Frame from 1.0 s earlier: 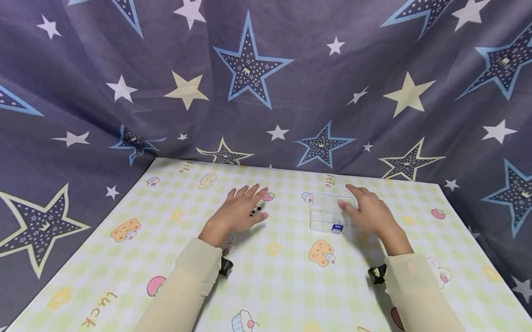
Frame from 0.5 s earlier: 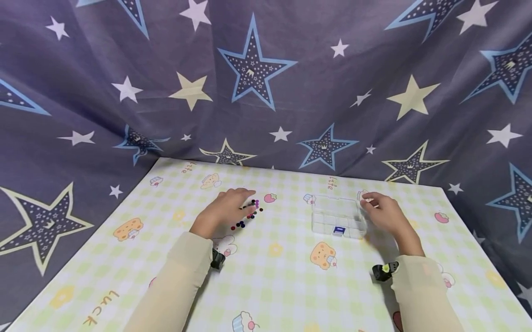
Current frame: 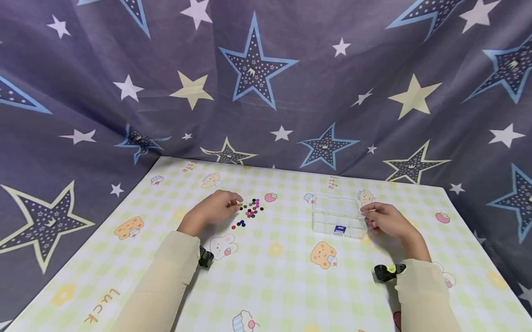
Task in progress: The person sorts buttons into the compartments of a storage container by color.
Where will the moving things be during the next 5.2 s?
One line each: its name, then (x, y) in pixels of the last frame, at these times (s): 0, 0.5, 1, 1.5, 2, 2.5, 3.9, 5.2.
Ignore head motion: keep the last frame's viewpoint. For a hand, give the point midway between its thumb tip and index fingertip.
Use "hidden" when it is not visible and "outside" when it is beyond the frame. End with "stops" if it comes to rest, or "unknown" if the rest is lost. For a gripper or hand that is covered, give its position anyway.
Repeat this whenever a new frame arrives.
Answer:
small black button: (241, 208) (241, 208) (241, 207) (241, 207) (244, 206) (265, 199) (320, 208) (319, 217)
left hand: (235, 203) (235, 207) (233, 208) (234, 207) (235, 205) (258, 200) (310, 208) (258, 195)

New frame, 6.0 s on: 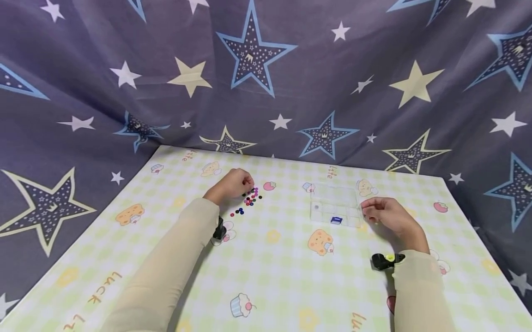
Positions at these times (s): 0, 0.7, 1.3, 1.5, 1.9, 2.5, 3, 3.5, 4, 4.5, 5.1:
small black button: hidden hidden (251, 189) (251, 189) (253, 186) (272, 186) (291, 189) (307, 193) (314, 206) stops
left hand: (245, 186) (246, 187) (242, 188) (242, 188) (244, 186) (263, 185) (282, 189) (296, 192) (305, 196) (290, 193) (253, 186)

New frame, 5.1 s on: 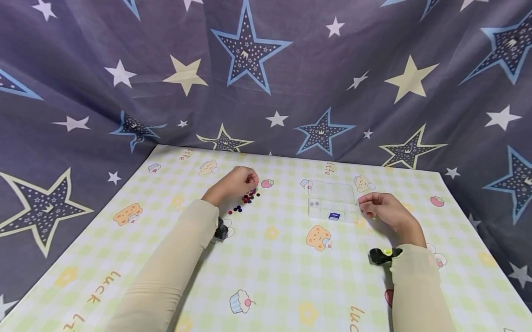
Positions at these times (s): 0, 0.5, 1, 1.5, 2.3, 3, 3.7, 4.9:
small black button: (258, 195) (258, 195) (258, 195) (259, 195) (260, 194) (274, 192) (296, 192) (315, 204)
left hand: (250, 184) (241, 187) (250, 194) (251, 195) (252, 195) (267, 193) (286, 193) (302, 196)

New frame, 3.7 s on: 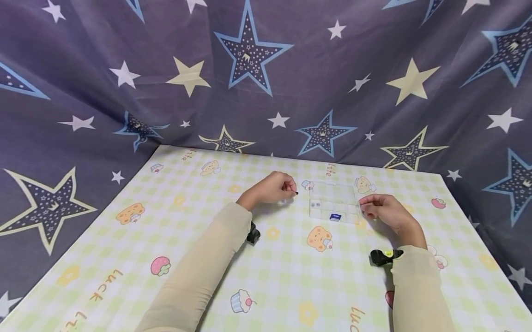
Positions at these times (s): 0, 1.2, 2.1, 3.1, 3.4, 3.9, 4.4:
small black button: (297, 193) (316, 205) stops
left hand: (287, 193) (303, 197) (250, 190) (240, 195) (240, 196) (240, 196) (243, 188)

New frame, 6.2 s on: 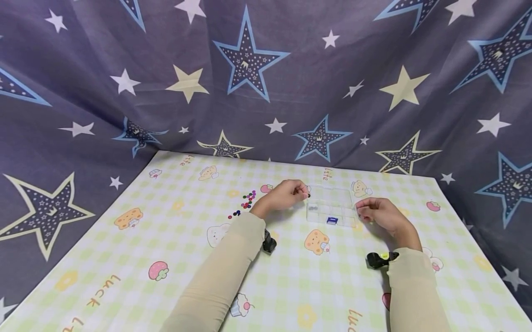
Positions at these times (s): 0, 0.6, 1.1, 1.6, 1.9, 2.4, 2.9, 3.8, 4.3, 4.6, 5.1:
small black button: (308, 196) (311, 206) stops
small pink-purple button: (254, 192) (254, 192) (254, 192) (254, 192) (254, 192) (255, 192) (256, 191) (260, 192) (274, 194) (287, 195) (306, 200)
left hand: (299, 195) (298, 193) (273, 185) (247, 184) (247, 190) (246, 193) (248, 192) (253, 190) (268, 191) (281, 193) (297, 198)

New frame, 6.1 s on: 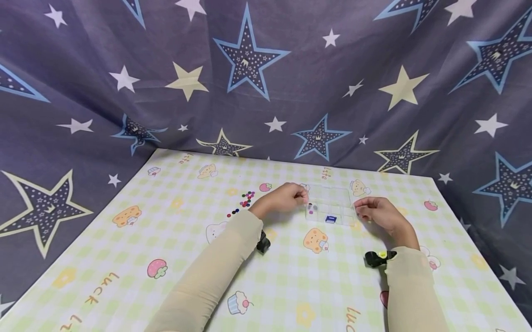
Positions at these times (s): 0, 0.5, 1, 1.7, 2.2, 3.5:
small pink-purple button: (253, 194) (253, 194) (253, 194) (251, 195) (252, 195) (291, 195)
left hand: (297, 200) (272, 193) (247, 189) (246, 193) (246, 192) (285, 192)

